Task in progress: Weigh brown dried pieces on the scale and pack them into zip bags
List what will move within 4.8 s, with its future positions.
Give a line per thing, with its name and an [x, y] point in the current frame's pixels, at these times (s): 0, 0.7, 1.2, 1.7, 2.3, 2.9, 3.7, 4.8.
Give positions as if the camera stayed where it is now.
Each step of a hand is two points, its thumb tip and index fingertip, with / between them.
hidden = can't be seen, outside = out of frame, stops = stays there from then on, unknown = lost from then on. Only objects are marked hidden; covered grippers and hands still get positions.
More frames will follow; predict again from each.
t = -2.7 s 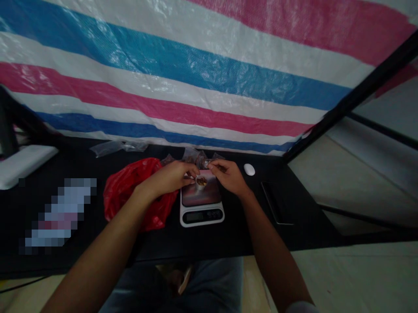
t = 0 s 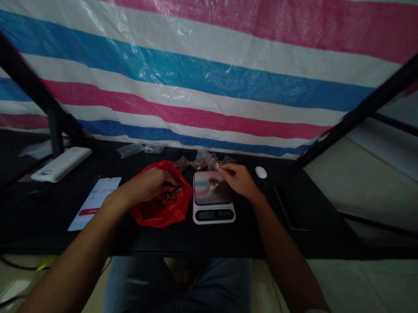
left hand: [175, 188]/[181, 192] [215, 178]/[218, 185] [213, 181]/[220, 186] [213, 181]/[222, 183] [213, 179]/[224, 177] [218, 181]/[226, 176] [211, 180]/[215, 178] [215, 177]/[213, 179]
right hand: [219, 170]/[216, 174] [221, 169]/[218, 174] [220, 179]/[219, 179] [219, 180]/[219, 180] [217, 178]/[219, 180] [220, 174]/[219, 178] [216, 174]/[213, 176] [211, 178]/[208, 177]

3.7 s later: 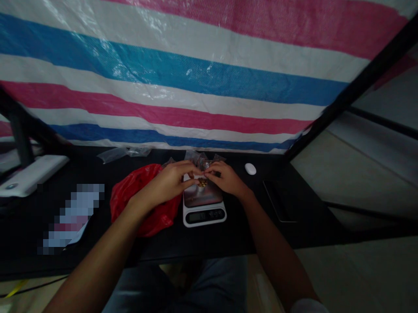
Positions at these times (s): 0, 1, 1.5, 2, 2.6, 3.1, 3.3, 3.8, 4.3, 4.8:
small clear zip bag: [193, 156] [193, 156] [193, 156] [192, 156] [188, 158] [178, 164] [173, 167] [175, 179] [186, 182] [185, 182]
left hand: [199, 181]/[203, 179] [203, 177]/[201, 180] [198, 174]/[196, 179] [198, 159]/[189, 143] [188, 155]/[189, 154] unknown
right hand: [205, 175]/[202, 176] [200, 179]/[197, 178] [203, 178]/[200, 179] [203, 182]/[203, 183] [207, 174]/[207, 177] [209, 175]/[207, 177] [207, 181]/[205, 177] [202, 193]/[200, 181] [199, 186]/[195, 175] [195, 187]/[188, 180]

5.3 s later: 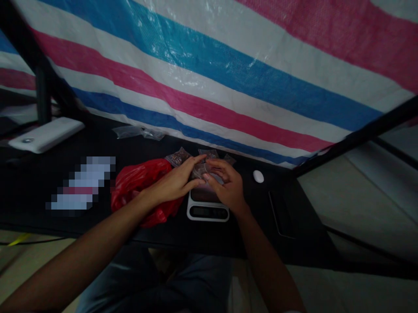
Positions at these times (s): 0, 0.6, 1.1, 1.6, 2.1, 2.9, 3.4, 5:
small clear cup: [208, 173] [208, 171] [218, 176] [213, 185] stops
small clear zip bag: [199, 170] [197, 172] [193, 166] [200, 172] [205, 173] [204, 178] [204, 180] [238, 169]
left hand: [204, 181]/[207, 157] [205, 183]/[207, 155] [198, 175]/[196, 144] [209, 187]/[206, 152] [205, 168]/[206, 166] [204, 168]/[204, 171] [207, 172]/[206, 176] [170, 169]/[162, 148]
right hand: [204, 175]/[204, 164] [210, 176]/[213, 157] [215, 182]/[211, 167] [214, 173]/[213, 175] [215, 170]/[214, 172] [212, 172]/[212, 176] [208, 175]/[207, 179] [231, 162]/[230, 169]

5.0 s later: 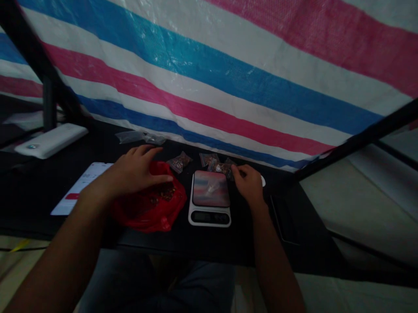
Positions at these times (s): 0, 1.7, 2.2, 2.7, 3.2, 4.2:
red plastic bag of dried pieces: [150, 198] [148, 199] [154, 197] [144, 197] [156, 194] [160, 196]
left hand: [171, 174]/[164, 153] [162, 202]/[169, 194] [163, 212]/[159, 186] [152, 204]/[149, 198] [160, 204]/[157, 185] [159, 194]/[172, 190]
right hand: [233, 166]/[232, 173] [163, 198]/[160, 202] [174, 187]/[173, 190] [156, 187]/[156, 189] [177, 187]/[176, 186] [179, 189]/[177, 190]

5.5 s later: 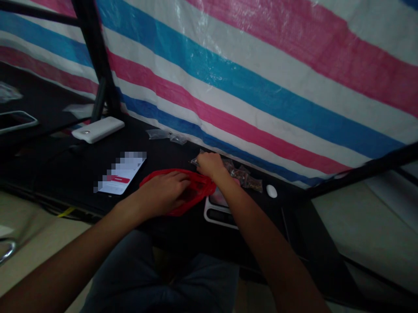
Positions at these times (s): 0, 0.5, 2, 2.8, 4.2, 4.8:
small zip bag of brown pieces: [198, 160] [212, 140] [194, 178] [196, 178] [183, 179] [183, 179]
small zip bag of brown pieces: [235, 173] [235, 173] [235, 173] hidden [244, 175] [243, 174]
left hand: [182, 198]/[193, 185] [197, 180]/[205, 171] [199, 172]/[192, 182] [190, 176]/[183, 182] [180, 185]/[181, 176] [184, 177]/[178, 177]
right hand: [200, 164]/[200, 162] [223, 141]/[221, 147] [196, 179]/[191, 187] [203, 179]/[204, 186] [254, 168]/[252, 170] [241, 176]/[241, 170]

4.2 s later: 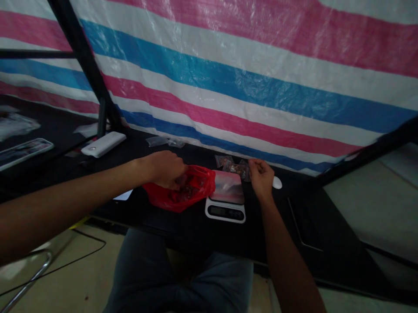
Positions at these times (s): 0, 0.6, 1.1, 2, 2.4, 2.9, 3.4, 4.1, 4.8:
small zip bag of brown pieces: [180, 180] [178, 180] [195, 159] [203, 161] [206, 162] stops
small zip bag of brown pieces: [240, 170] [242, 168] [237, 168] [231, 163] [218, 180] [208, 184] [207, 178] [182, 176] [179, 176]
left hand: [177, 186]/[178, 177] [180, 178]/[174, 178] [201, 165]/[206, 157] [227, 164]/[225, 160] [216, 180]/[212, 176] [211, 186]/[208, 184] [204, 182]/[201, 177] [188, 184]/[187, 176] [177, 180]/[177, 173]
right hand: [249, 161]/[249, 163] [240, 171]/[240, 165] [241, 172]/[240, 167] [243, 164]/[240, 164] [225, 177]/[226, 183] [207, 189]/[208, 196] [215, 181]/[217, 189] [226, 164]/[227, 175] [246, 163]/[244, 168]

